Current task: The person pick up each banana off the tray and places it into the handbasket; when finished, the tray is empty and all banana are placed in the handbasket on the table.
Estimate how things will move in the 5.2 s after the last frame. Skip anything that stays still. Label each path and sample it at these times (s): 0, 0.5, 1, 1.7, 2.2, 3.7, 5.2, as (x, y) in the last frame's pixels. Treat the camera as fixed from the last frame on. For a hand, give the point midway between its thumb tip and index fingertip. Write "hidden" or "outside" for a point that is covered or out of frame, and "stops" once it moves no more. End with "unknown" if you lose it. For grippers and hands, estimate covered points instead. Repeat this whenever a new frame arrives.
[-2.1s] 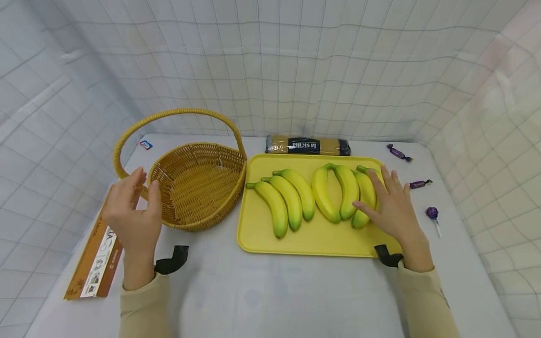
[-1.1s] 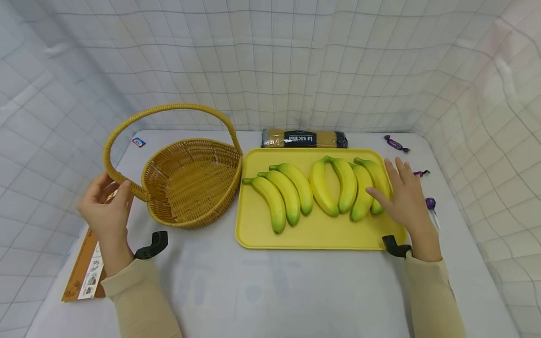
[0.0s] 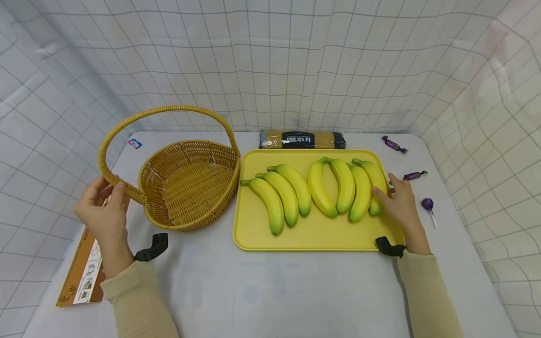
yellow banana with green tips: (379, 182) (377, 183) (377, 183) (378, 184) (377, 183) (334, 167) (188, 169)
right hand: (374, 180) (371, 183) (370, 184) (371, 184) (372, 185) (333, 166) (185, 169)

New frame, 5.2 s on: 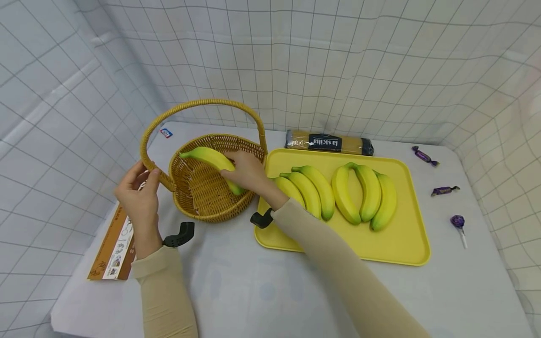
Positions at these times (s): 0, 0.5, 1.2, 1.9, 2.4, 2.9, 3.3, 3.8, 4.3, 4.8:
yellow banana with green tips: (218, 162) (218, 173) (219, 173) (226, 157) (226, 155) (227, 155) (232, 158) stops
right hand: (214, 162) (211, 173) (214, 173) (222, 158) (226, 158) (221, 151) (239, 161) (349, 176) (388, 181) (384, 187)

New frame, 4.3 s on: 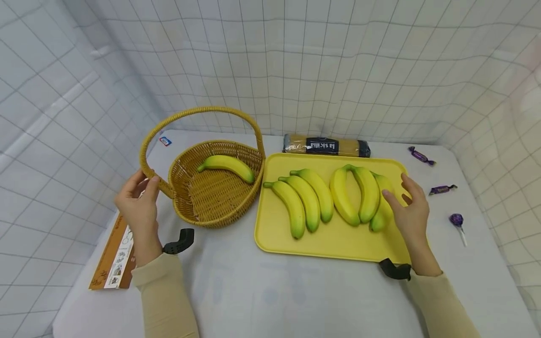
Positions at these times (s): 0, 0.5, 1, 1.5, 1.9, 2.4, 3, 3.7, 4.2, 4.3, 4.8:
yellow banana with green tips: (385, 198) (385, 198) (386, 198) (386, 199) (388, 199) (390, 197) (389, 185) (293, 161) (231, 153) (227, 152) (219, 159)
right hand: (384, 181) (381, 188) (380, 190) (381, 192) (383, 193) (386, 195) (383, 180) (284, 156) (223, 149) (219, 149) (211, 157)

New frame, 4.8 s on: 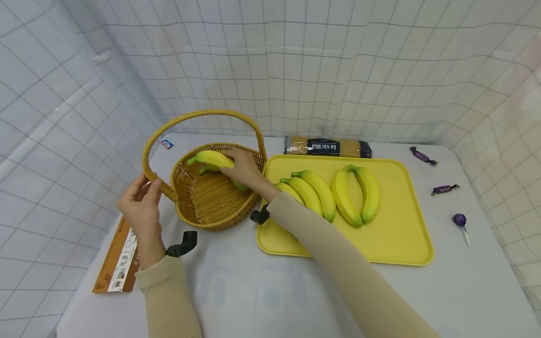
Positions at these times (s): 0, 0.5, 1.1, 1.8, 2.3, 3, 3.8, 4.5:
yellow banana with green tips: (221, 161) (225, 166) (226, 171) (224, 176) (228, 177) stops
right hand: (213, 159) (216, 165) (218, 168) (218, 171) (213, 166) (262, 180) (346, 176) (363, 176)

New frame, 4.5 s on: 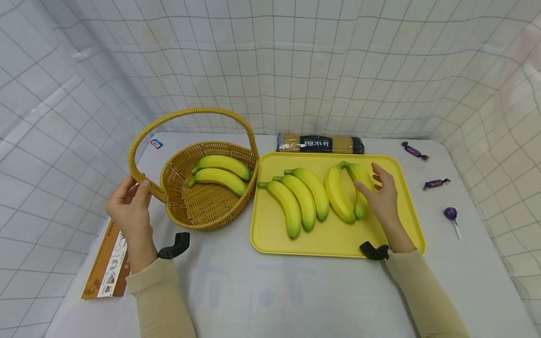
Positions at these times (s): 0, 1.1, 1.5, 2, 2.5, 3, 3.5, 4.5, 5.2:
yellow banana with green tips: (363, 183) (363, 183) (363, 183) (364, 185) (368, 184) (370, 181) (371, 181) (320, 175) (242, 163)
right hand: (356, 172) (355, 178) (356, 179) (357, 182) (362, 180) (367, 177) (367, 177) (312, 169) (236, 159)

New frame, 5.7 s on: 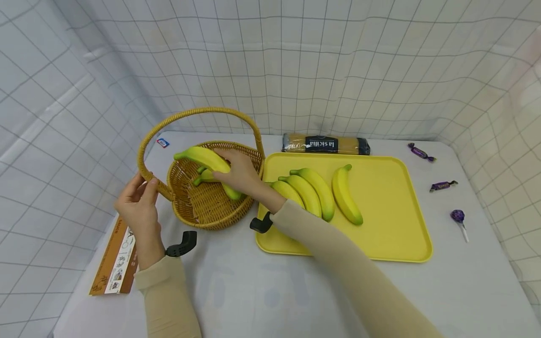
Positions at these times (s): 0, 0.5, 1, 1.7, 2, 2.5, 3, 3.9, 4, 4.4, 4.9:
yellow banana with green tips: (215, 163) (212, 177) (214, 182) (214, 186) stops
right hand: (206, 160) (204, 174) (207, 180) (208, 184) (208, 185) (207, 184) (208, 187) (215, 182) (223, 184) (267, 185) (326, 181)

